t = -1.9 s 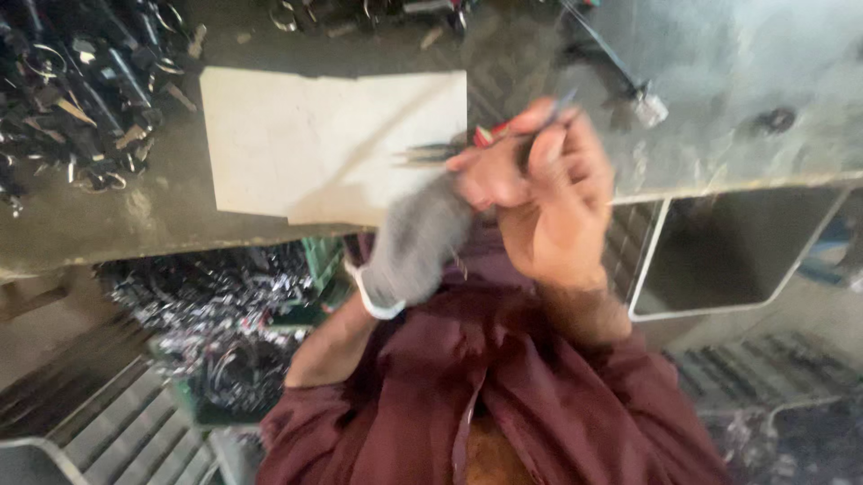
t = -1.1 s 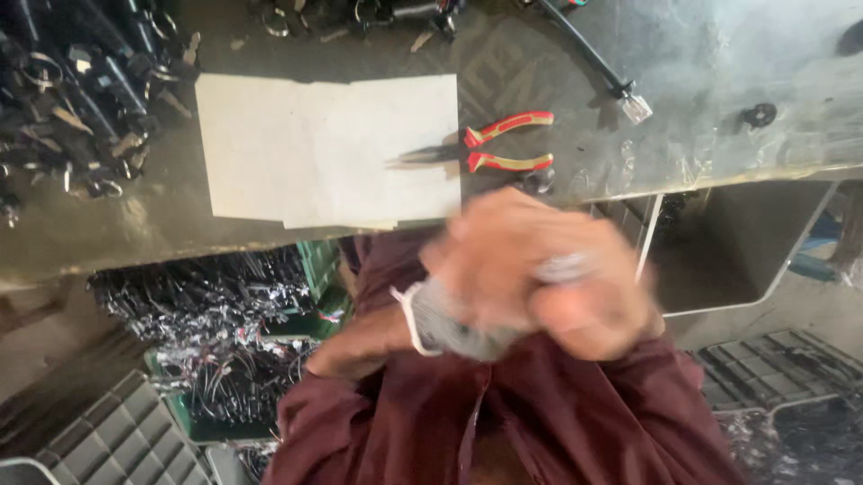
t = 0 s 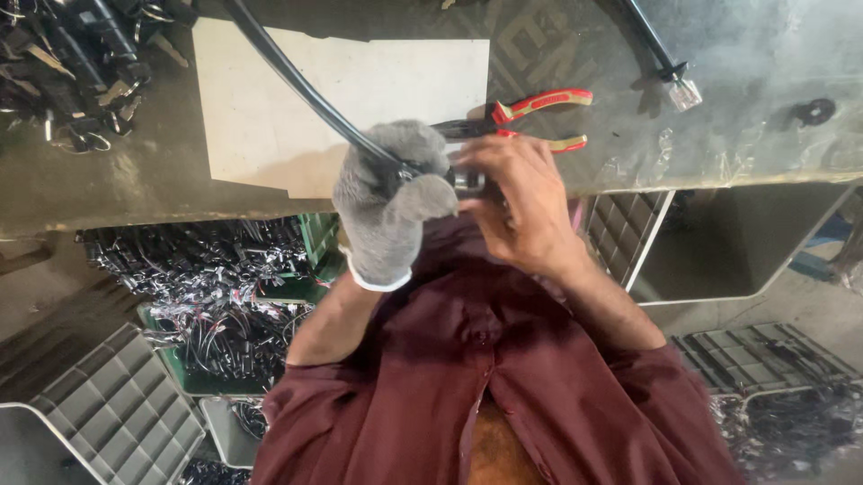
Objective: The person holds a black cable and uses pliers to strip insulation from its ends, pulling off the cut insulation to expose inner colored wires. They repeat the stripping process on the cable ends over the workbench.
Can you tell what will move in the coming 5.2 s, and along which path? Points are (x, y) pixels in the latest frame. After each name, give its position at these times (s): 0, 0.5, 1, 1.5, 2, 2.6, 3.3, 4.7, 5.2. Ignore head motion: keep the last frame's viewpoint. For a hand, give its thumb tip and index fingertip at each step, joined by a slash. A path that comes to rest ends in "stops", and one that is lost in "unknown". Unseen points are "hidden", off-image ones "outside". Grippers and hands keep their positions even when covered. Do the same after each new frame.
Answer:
red and yellow needle-nose pliers: (499, 124) (499, 124) (499, 124) (499, 124) (499, 124) (500, 129) (508, 168) hidden (534, 95)
black cable with key switch: (344, 128) (342, 216) (330, 209) (366, 117) (347, 237) (417, 94) (527, 125) (575, 182) (191, 158)
left hand: (449, 185)/(425, 136) (454, 251)/(434, 194) (484, 215)/(460, 179) (480, 207)/(449, 139) (473, 277)/(480, 246) (420, 167)/(433, 139) (457, 210)/(463, 206) (489, 276)/(497, 176) (250, 142)/(196, 83)
right hand: (467, 202)/(480, 170) (474, 205)/(479, 159) (486, 205)/(479, 173) (480, 200)/(455, 172) (486, 256)/(440, 199) (484, 164)/(508, 93) (477, 157)/(507, 141) (470, 183)/(509, 172) (538, 103)/(549, 65)

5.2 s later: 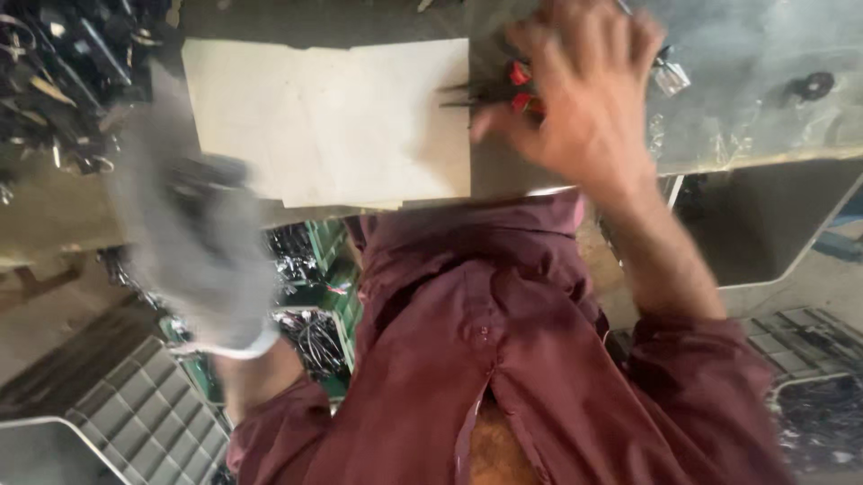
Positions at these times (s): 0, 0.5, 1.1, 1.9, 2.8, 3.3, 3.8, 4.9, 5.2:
black cable with key switch: hidden hidden (353, 216) (607, 287) (377, 194) (341, 192) (341, 130) (353, 108) (336, 125)
left hand: (238, 156)/(183, 103) (468, 103)/(366, 16) (442, 159)/(444, 140) (588, 308)/(592, 276) (431, 196)/(407, 155) (460, 202)/(423, 137) (458, 177)/(426, 124) (481, 212)/(488, 150) (455, 209)/(459, 150)

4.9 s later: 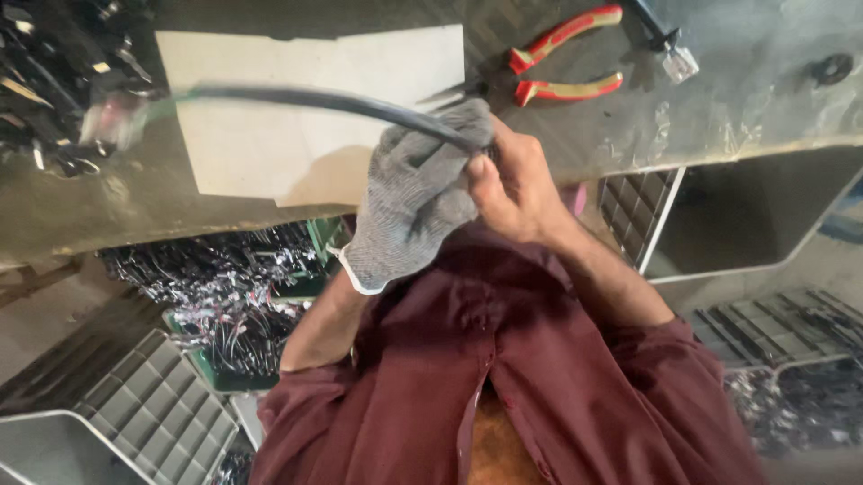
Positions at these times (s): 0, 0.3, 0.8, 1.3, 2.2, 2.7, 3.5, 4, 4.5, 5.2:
red and yellow needle-nose pliers: (522, 78) (522, 78) (522, 78) (522, 78) (493, 165) (497, 175) (496, 130) (495, 93) stops
black cable with key switch: (344, 102) (326, 121) (319, 173) (362, 75) (522, 104) (500, 108) (570, 129) hidden hidden hidden
black cable with key switch: hidden hidden hidden hidden hidden hidden hidden hidden (434, 26) (376, 243)
left hand: (479, 209)/(485, 146) (452, 207)/(456, 145) (453, 225)/(460, 201) (398, 148)/(418, 105) (439, 222)/(439, 151) (476, 214)/(423, 144) (465, 271)/(477, 187) (137, 92)/outside (361, 53)/(309, 8) (366, 153)/(398, 99)
right hand: (478, 164)/(463, 150) (475, 199)/(482, 208) (460, 225)/(425, 189) (461, 168)/(496, 60) (454, 163)/(507, 141) (463, 164)/(496, 146) (449, 179)/(488, 162) unknown

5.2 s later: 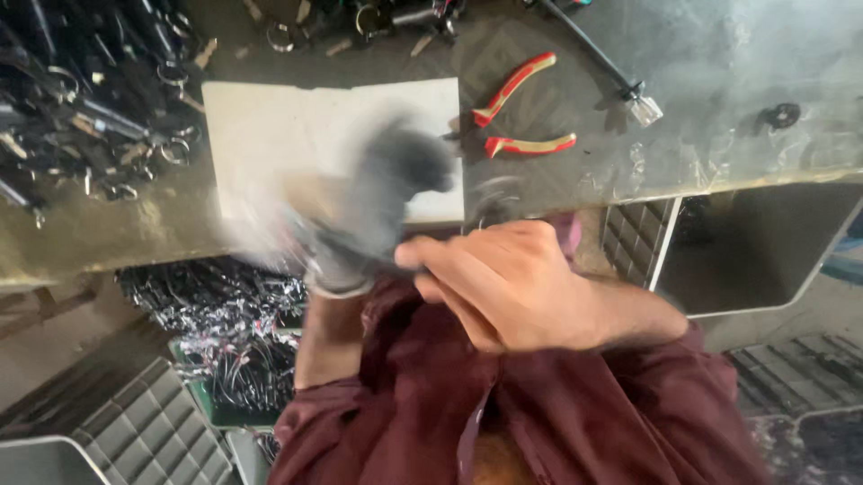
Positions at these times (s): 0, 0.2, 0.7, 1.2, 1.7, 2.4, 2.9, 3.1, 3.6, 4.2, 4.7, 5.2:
red and yellow needle-nose pliers: (487, 132) (487, 132) (487, 132) (487, 132) (487, 132) (487, 132) (487, 132) (487, 132) (487, 132) (508, 135) (480, 204) (484, 207)
black cable with key switch: (378, 260) (361, 211) (569, 273) (422, 151) (368, 198) (348, 242) (346, 252) (314, 255) (275, 214) (385, 111) (499, 149) (482, 139)
left hand: (373, 180)/(403, 136) (312, 227)/(385, 225) (543, 305)/(530, 258) (419, 190)/(447, 171) (419, 186)/(402, 166) (440, 233)/(426, 195) (445, 226)/(443, 172) (436, 248)/(443, 196) (415, 228)/(422, 220) (417, 199)/(430, 174) (425, 248)/(424, 183) (468, 251)/(422, 171)
right hand: (425, 284)/(419, 263) (427, 246)/(431, 228) (732, 277)/(676, 309) (488, 185)/(477, 117) (463, 199)/(470, 155) (472, 220)/(465, 183) (445, 222)/(428, 210) (432, 234)/(433, 232) (427, 244)/(414, 214) (499, 164)/(531, 116) (452, 195)/(483, 172) (481, 202)/(476, 180)

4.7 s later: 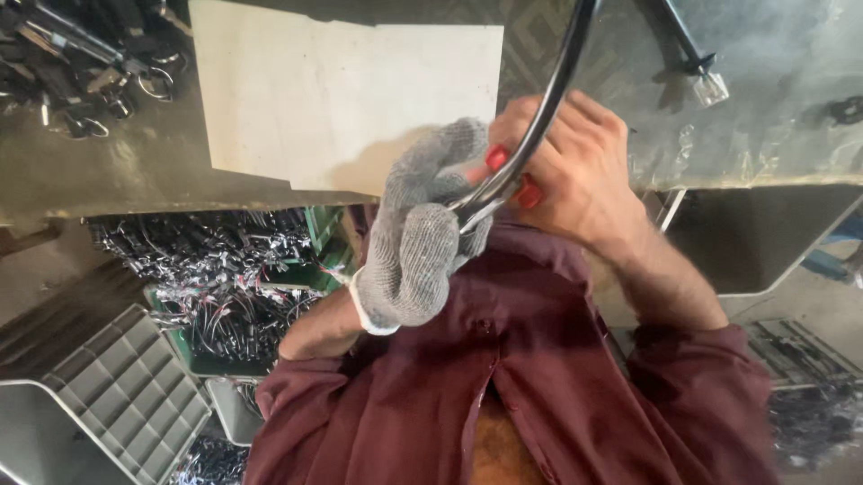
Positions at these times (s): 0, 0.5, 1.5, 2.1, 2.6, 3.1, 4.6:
red and yellow needle-nose pliers: (510, 179) (509, 181) (526, 189) (527, 200) (515, 152) (528, 95) (528, 95)
black cable with key switch: (542, 119) (522, 105) (568, 114) (633, 168) hidden hidden hidden
left hand: (449, 225)/(448, 149) (488, 229)/(451, 137) (486, 206)/(463, 153) (504, 291)/(513, 197) (435, 163)/(384, 83) (382, 85)/outside (590, 315)/(592, 314)
right hand: (473, 165)/(511, 141) (500, 174)/(500, 149) (525, 193)/(536, 153) (461, 186)/(508, 172) (482, 152)/(526, 120) outside/(617, 5) outside/(777, 259)

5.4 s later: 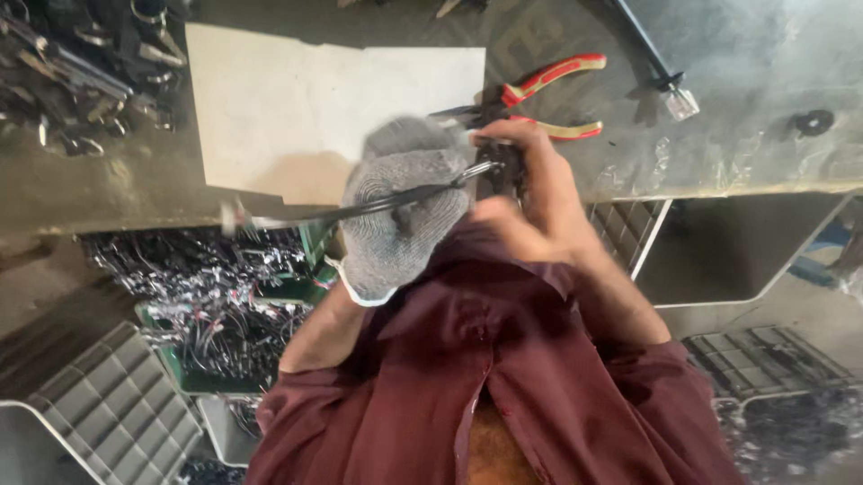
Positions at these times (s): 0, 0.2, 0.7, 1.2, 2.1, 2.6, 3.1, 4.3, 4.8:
red and yellow needle-nose pliers: (510, 109) (510, 109) (510, 109) (510, 109) (512, 109) (509, 169) (509, 175) hidden (521, 94)
black cable with key switch: (384, 203) (321, 215) (380, 91) (338, 115) (402, 88) (533, 131) (504, 129) (579, 152) (169, 140)
left hand: (460, 198)/(446, 174) (478, 207)/(448, 159) (473, 203)/(457, 134) (492, 217)/(506, 155) (418, 168)/(428, 137) (498, 243)/(459, 145) (486, 233)/(449, 134) (489, 261)/(494, 178) (248, 136)/(155, 69)
right hand: (487, 194)/(493, 142) (486, 201)/(481, 152) (497, 186)/(482, 152) (488, 193)/(463, 178) (494, 157)/(520, 80) (477, 162)/(506, 146) (497, 148)/(502, 133) (454, 179)/(504, 168) (494, 120)/(536, 52)

